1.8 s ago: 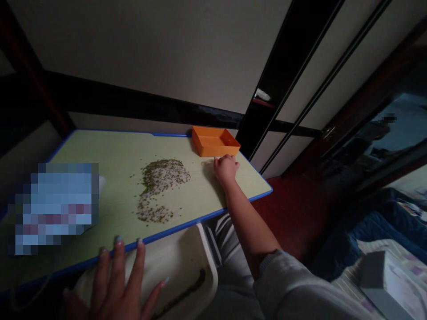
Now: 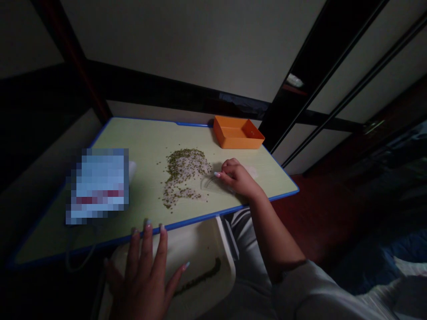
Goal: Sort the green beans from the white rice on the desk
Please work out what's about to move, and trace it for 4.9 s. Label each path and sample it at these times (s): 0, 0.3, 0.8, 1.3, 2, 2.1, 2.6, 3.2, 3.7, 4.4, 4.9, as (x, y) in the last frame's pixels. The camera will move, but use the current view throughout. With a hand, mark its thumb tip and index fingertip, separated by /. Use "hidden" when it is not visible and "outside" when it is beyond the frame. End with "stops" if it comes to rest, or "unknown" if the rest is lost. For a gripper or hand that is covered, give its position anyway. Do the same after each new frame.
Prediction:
clear plastic scraper: (211, 183) (215, 187) (215, 188) (217, 193) (215, 194) (214, 194) (213, 195) (207, 198) (204, 203) (208, 204) (198, 210)
right hand: (214, 174)/(223, 183) (219, 178)/(228, 188) (216, 181)/(228, 188) (218, 186)/(232, 192) (215, 187)/(229, 194) (215, 188)/(229, 194) (214, 188)/(228, 194) (209, 190)/(222, 197) (205, 196)/(219, 200) (214, 203)/(223, 210) (200, 215)/(209, 220)

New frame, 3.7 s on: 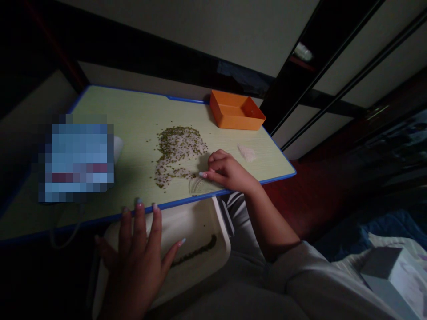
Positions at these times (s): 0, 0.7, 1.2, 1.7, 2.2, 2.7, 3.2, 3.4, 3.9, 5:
clear plastic scraper: (199, 183) (202, 185) (192, 190) (203, 178) (201, 181) (199, 177) (201, 175) (201, 174) (201, 172) (201, 162)
right hand: (200, 176)/(215, 181) (209, 183)/(218, 191) (194, 195)/(204, 200) (203, 182)/(211, 187) (207, 182)/(214, 189) (199, 180)/(209, 185) (201, 178)/(211, 184) (200, 177)/(210, 184) (202, 174)/(210, 181) (200, 164)/(208, 172)

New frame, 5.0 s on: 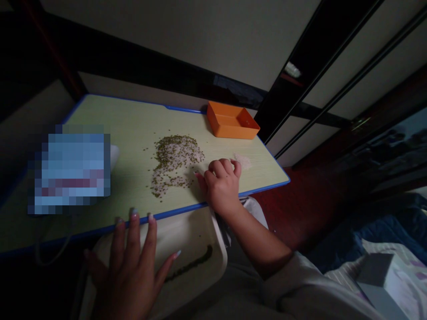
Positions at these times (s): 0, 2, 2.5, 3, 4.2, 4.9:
clear plastic scraper: (198, 171) (231, 142) (228, 148) (234, 142) (245, 138) (230, 135)
right hand: (197, 172)/(205, 180) (235, 135)/(234, 138) (228, 144)/(230, 146) (236, 136)/(237, 141) (254, 128)/(249, 142) (237, 126)/(236, 135)

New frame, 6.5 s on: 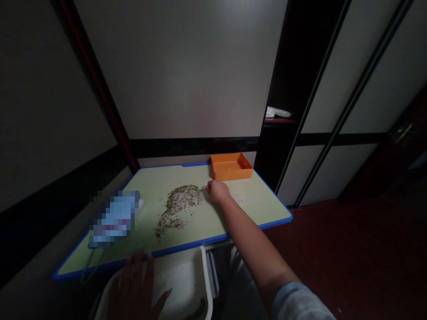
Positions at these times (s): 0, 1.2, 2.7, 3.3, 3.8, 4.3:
clear plastic scraper: (206, 193) (204, 197) (198, 206) (196, 209) stops
right hand: (204, 187)/(207, 191) (203, 192)/(206, 197) (192, 203)/(202, 206) (195, 203)/(201, 207) stops

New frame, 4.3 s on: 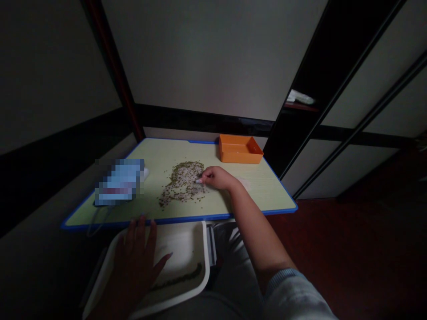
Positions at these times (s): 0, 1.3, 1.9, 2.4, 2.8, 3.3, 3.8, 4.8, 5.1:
clear plastic scraper: (200, 188) (207, 187) (211, 189) (210, 189) (208, 191) (208, 189) (206, 189) (202, 192) (200, 196)

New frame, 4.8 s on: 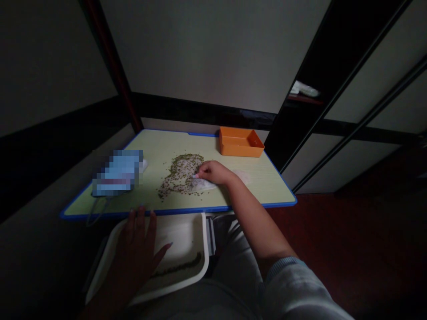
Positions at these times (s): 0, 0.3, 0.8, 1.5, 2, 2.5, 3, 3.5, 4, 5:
clear plastic scraper: (201, 185) (199, 188) (203, 184) (211, 189) (211, 192) (208, 196) (216, 202) (217, 197) (204, 200) (206, 202)
right hand: (195, 177)/(202, 181) (193, 180)/(202, 183) (198, 177)/(206, 183) (213, 182)/(219, 189) (214, 186)/(221, 193) (213, 188)/(219, 197) (222, 195)/(226, 206) (223, 189)/(225, 199) (210, 193)/(214, 201) (208, 192)/(212, 202)

